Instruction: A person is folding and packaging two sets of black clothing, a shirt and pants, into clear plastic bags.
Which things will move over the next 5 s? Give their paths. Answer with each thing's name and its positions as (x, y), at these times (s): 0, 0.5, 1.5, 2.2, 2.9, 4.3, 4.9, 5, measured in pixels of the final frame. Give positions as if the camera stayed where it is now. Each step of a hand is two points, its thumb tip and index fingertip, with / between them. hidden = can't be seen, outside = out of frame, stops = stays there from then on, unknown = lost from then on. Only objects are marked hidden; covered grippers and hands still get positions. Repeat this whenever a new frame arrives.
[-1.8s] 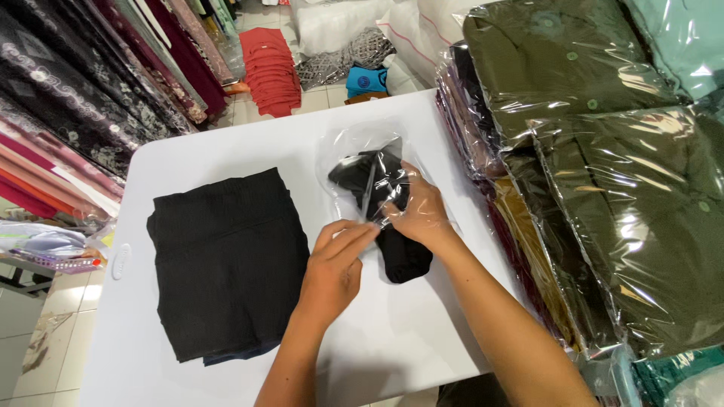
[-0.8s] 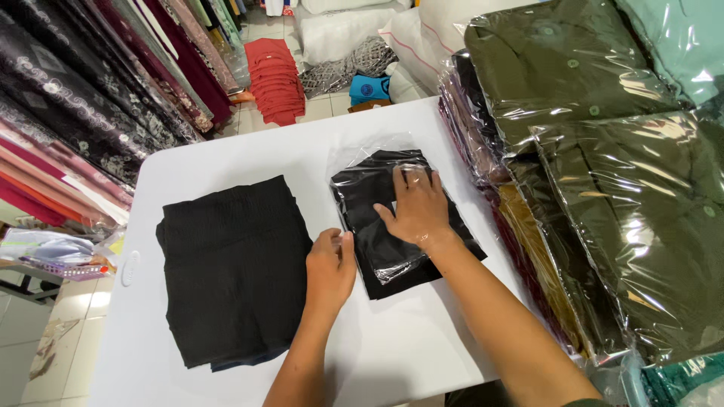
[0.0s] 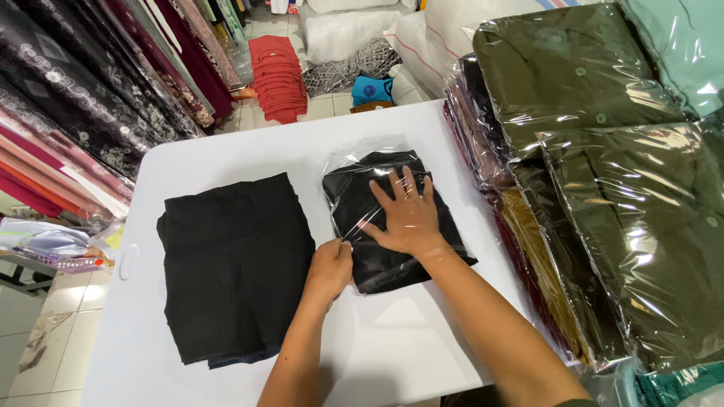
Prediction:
folded black garment with white tag: (394, 220) (388, 220) (379, 185) (389, 182) (396, 184) (379, 186) (385, 193) (386, 192)
clear plastic bag: (387, 209) (386, 211) (381, 188) (391, 188) (398, 192) (381, 194) (388, 204) (389, 202)
left hand: (343, 249)/(354, 262) (335, 248)/(327, 231) (414, 202)/(405, 175) (412, 234)/(404, 211) (346, 241)/(345, 231) (342, 257)/(343, 248) (364, 250)/(342, 246) (349, 248)/(340, 249)
right hand: (360, 230)/(374, 191) (443, 266)/(451, 264) (447, 239)/(441, 231) (458, 236)/(451, 222) (385, 267)/(375, 241) (342, 221)/(348, 178) (383, 228)/(395, 190) (394, 246)/(398, 208)

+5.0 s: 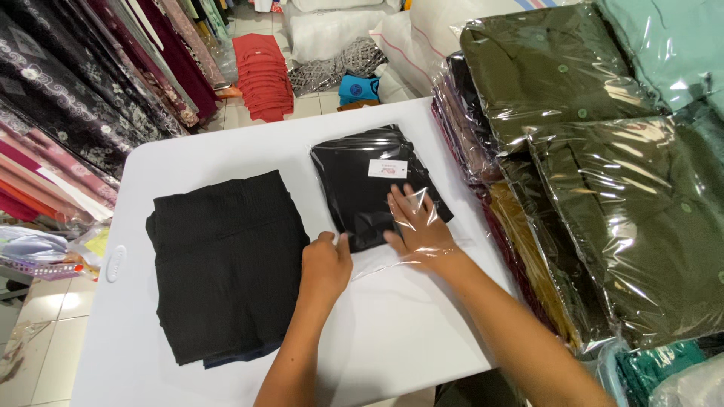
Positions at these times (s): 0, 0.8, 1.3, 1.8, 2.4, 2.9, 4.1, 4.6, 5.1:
folded black garment with white tag: (378, 187) (385, 181) (356, 172) (416, 211) (367, 195) (371, 198) (369, 200) stops
clear plastic bag: (381, 197) (388, 192) (361, 192) (418, 229) (372, 209) (375, 214) (369, 215) (372, 219) (375, 217)
stack of folded dark clothes: (226, 267) (226, 267) (226, 267) (226, 267) (226, 267) (226, 267) (181, 274) stops
left hand: (343, 242)/(334, 245) (241, 213)/(252, 210) (303, 219)/(311, 221) (357, 246)/(341, 247) (332, 266)/(320, 265) (332, 282)/(325, 282) (248, 270)/(245, 241) (327, 272)/(318, 277) (331, 299)/(328, 300)
right hand: (387, 240)/(390, 203) (342, 215)/(348, 213) (360, 136)/(355, 143) (453, 212)/(467, 206) (417, 224)/(427, 198) (403, 225)/(413, 202) (380, 242)/(391, 205) (375, 243)/(379, 214) (333, 313)/(332, 311)

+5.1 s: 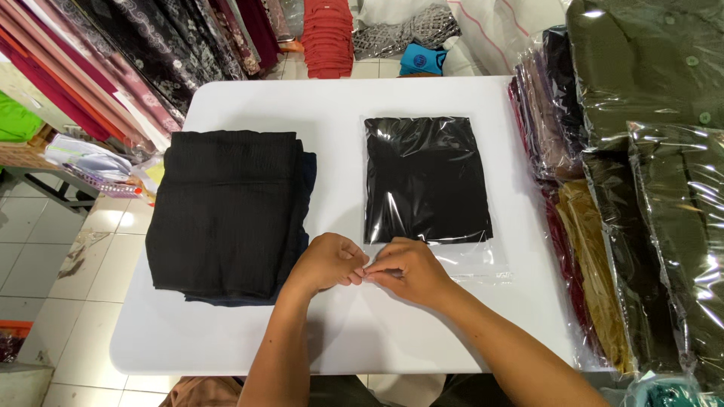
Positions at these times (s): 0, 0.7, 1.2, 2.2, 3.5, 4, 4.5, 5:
thin adhesive backing strip: hidden hidden (395, 279) (463, 280) (523, 326) outside hidden hidden
right hand: (367, 282)/(367, 281) (369, 291)/(376, 295) (418, 285)/(417, 286) (497, 287)/(495, 288) (535, 336)/(532, 329) outside outside (508, 271)/(492, 259)

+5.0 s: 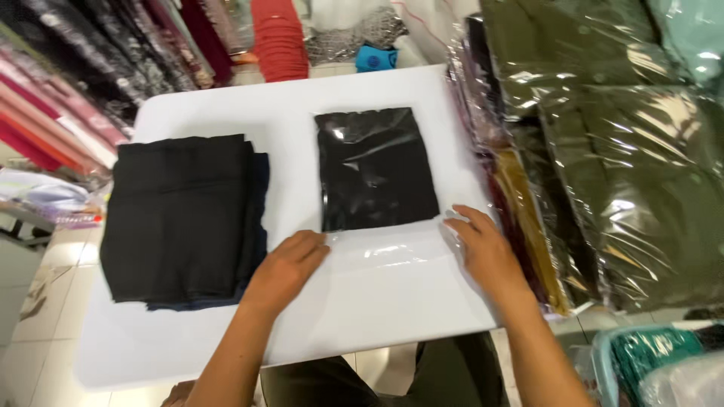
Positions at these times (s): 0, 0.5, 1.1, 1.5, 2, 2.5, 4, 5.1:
folded black garment with white tag: (374, 168) (374, 168) (378, 194) (377, 197) (377, 196) (369, 195) (352, 154) (367, 197)
clear plastic bag: (379, 185) (375, 199) (379, 197) (377, 197) (377, 195) (369, 194) (352, 153) (367, 196)
left hand: (319, 262)/(326, 257) (318, 267)/(321, 268) (312, 237)/(317, 245) (316, 242)/(309, 238) (336, 245)/(317, 234) (357, 168)/(352, 149) (272, 161)/(291, 166) (354, 191)/(346, 174)
right hand: (464, 242)/(448, 233) (455, 252)/(448, 256) (451, 234)/(451, 234) (447, 237)/(454, 231) (442, 221)/(437, 208) (373, 171)/(383, 145) (372, 149)/(365, 154) (373, 182)/(377, 156)

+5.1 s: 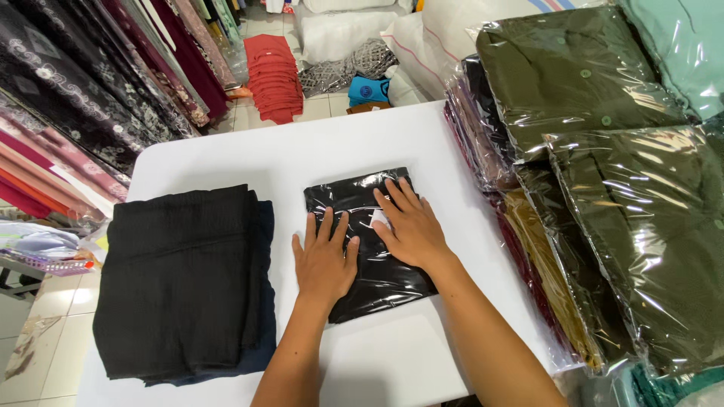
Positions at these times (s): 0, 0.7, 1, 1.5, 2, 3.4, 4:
folded black garment with white tag: (370, 245) (367, 237) (357, 214) (321, 169) (299, 157) (226, 158) (252, 156)
clear plastic bag: (370, 245) (367, 237) (357, 214) (321, 169) (299, 157) (227, 158) (254, 157)
left hand: (355, 241)/(346, 220) (346, 258)/(331, 236) (330, 241)/(316, 228) (336, 236)/(327, 243) (339, 237)/(333, 252) (277, 220)/(296, 235) (327, 249)/(325, 232)
right hand: (375, 229)/(377, 200) (360, 267)/(366, 220) (349, 244)/(357, 200) (311, 196)/(322, 160) (318, 162)/(323, 139) (278, 175)/(270, 169) (407, 296)/(405, 278)

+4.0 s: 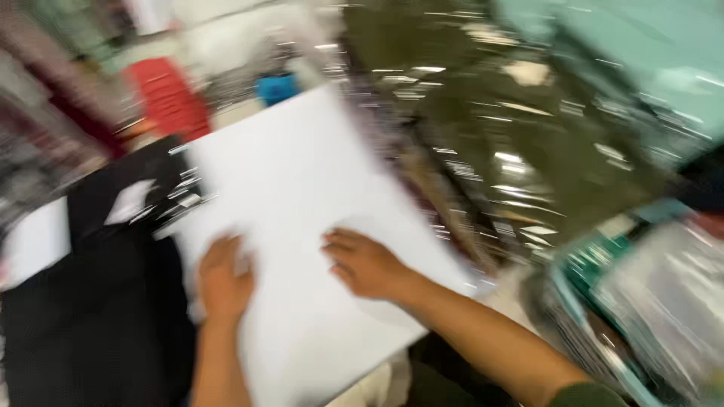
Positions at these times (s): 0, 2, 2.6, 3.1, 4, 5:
clear plastic bag: hidden (696, 291) (709, 292) (710, 292) (704, 326) (701, 332)
left hand: (250, 258)/(242, 242) (387, 264)/(394, 268) (449, 269)/(456, 277) (456, 275)/(458, 287) (458, 279)/(462, 289) (460, 279)/(463, 290)
right hand: (334, 274)/(329, 258) (654, 329)/(655, 320) (669, 318)/(675, 318) (703, 324)/(701, 321) (720, 331)/(714, 338) outside/(718, 368)

